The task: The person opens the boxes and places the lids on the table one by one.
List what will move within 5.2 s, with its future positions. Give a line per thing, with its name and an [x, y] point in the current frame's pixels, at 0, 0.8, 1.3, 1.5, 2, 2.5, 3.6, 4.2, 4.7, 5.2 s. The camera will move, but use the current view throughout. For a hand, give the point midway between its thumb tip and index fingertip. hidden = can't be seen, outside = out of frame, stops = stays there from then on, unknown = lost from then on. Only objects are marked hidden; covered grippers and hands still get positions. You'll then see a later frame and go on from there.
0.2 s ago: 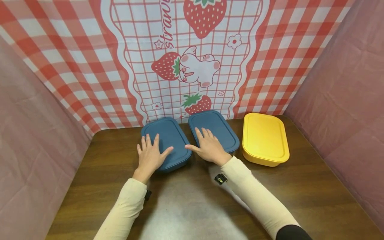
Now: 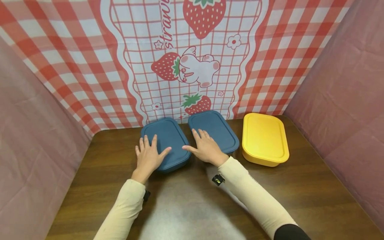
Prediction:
left hand: [167, 141] [158, 144] [156, 145] [155, 146] [152, 147] [152, 148] [153, 148] [153, 147] [150, 147] [145, 146]
right hand: [192, 138] [185, 141] [184, 142] [184, 143] [186, 145] [188, 145] [191, 148] [191, 148] [188, 151] [182, 154]

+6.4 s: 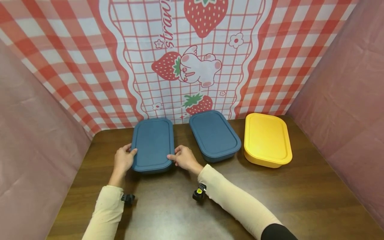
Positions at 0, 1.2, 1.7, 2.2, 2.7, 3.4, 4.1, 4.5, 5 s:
left hand: [138, 146] [138, 147] [138, 147] [139, 146] [146, 147] [158, 153] [164, 164] [165, 167] [165, 169]

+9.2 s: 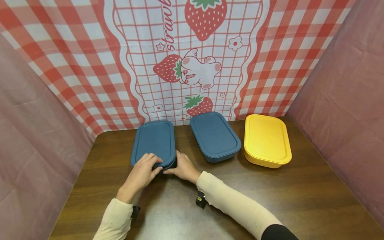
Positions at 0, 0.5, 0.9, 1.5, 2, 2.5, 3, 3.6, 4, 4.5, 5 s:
blue plastic lid: [154, 144] [154, 143] [154, 142] [153, 141] [153, 139] [152, 137] [150, 135] [149, 133] [147, 131] [144, 130] [137, 128]
left hand: [166, 165] [168, 163] [168, 161] [167, 159] [166, 156] [163, 153] [160, 151] [155, 147] [151, 146] [144, 145] [135, 143]

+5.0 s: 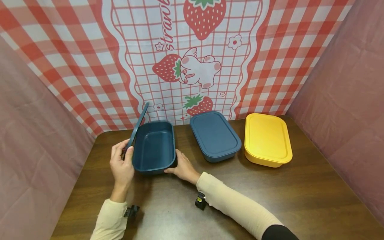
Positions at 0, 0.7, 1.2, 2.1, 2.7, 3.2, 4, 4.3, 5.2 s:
blue plastic lid: [137, 128] [130, 130] [125, 134] [120, 138] [121, 141] [118, 141] [112, 146] [112, 147] [112, 152]
left hand: [135, 143] [126, 142] [119, 143] [112, 145] [114, 147] [110, 148] [98, 155] [97, 158] [97, 166]

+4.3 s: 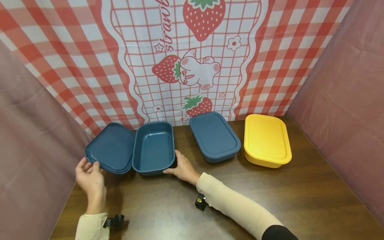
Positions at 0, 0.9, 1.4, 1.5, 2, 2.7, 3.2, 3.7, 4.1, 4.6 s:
blue plastic lid: [112, 148] [111, 154] [112, 156] [112, 156] [112, 157] [112, 156] [113, 154] [114, 155] stops
left hand: [97, 159] [97, 167] [94, 171] [94, 172] [94, 173] [94, 174] [96, 173] [98, 173] [99, 176] [100, 177]

